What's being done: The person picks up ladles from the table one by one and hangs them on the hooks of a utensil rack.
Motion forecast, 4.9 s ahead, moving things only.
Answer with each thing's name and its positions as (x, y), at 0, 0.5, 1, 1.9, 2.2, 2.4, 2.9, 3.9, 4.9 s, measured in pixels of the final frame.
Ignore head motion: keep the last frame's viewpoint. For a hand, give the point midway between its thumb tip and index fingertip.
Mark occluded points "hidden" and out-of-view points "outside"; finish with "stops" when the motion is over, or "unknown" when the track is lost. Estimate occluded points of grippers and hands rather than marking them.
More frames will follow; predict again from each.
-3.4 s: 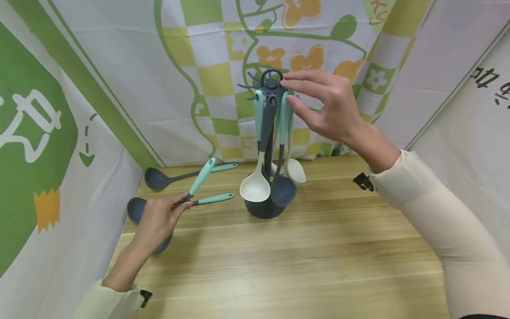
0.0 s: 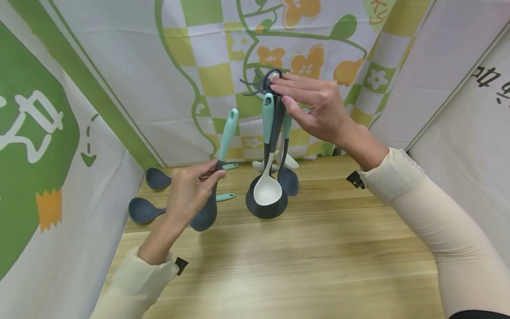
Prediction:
dark blue ladle with mint handle: (218, 170) (224, 163) (228, 157) (237, 155) (241, 153) (244, 151) (245, 150) (251, 151) (261, 154)
left hand: (219, 168) (228, 160) (231, 156) (237, 153) (241, 152) (244, 149) (247, 149) (251, 152) (210, 171)

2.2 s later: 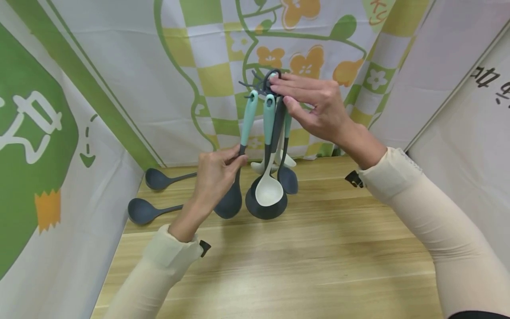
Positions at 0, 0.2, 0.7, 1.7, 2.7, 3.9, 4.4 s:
dark blue ladle with mint handle: (241, 154) (243, 152) (244, 150) (250, 152) (262, 155) stops
left hand: (241, 152) (244, 150) (246, 149) (251, 152) (209, 171) (192, 192) (190, 198)
right hand: (272, 94) (272, 94) (271, 95) (260, 96) (258, 96) (266, 95) (268, 94)

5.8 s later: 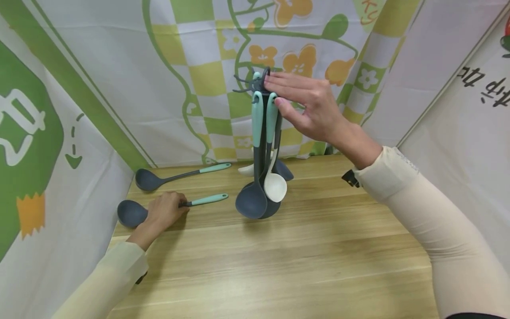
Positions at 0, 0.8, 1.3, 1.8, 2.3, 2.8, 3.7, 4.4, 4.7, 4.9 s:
dark blue ladle with mint handle: (178, 205) (177, 203) (175, 201) (175, 200) (172, 201) (173, 197) (176, 193) (180, 189) (184, 185) (185, 183)
left hand: (183, 205) (182, 203) (180, 200) (181, 198) (175, 196) (177, 193) (180, 189) (184, 182) (186, 180) (186, 178)

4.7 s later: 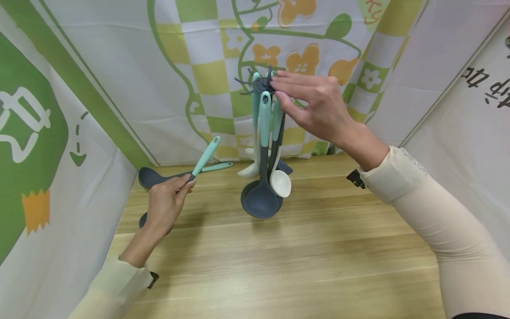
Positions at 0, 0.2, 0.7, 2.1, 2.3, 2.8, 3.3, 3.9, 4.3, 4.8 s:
dark blue ladle with mint handle: (186, 183) (188, 181) (195, 176) (209, 166) (212, 164) (217, 159) (222, 157) (226, 156) (233, 156) (238, 152)
left hand: (188, 179) (189, 177) (195, 172) (211, 161) (214, 159) (219, 157) (223, 155) (228, 156) (234, 155) (240, 152)

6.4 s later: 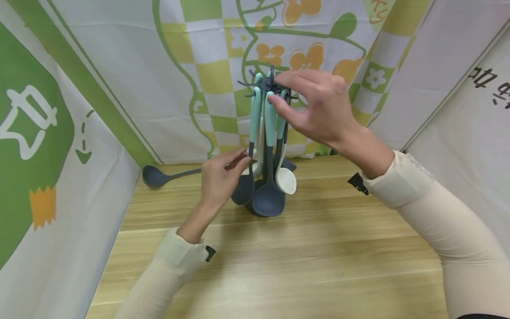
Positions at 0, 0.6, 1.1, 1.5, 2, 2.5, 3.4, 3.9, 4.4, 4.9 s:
left hand: (242, 154) (215, 158) (197, 157) (190, 159) (191, 162) (191, 164) (194, 165) stops

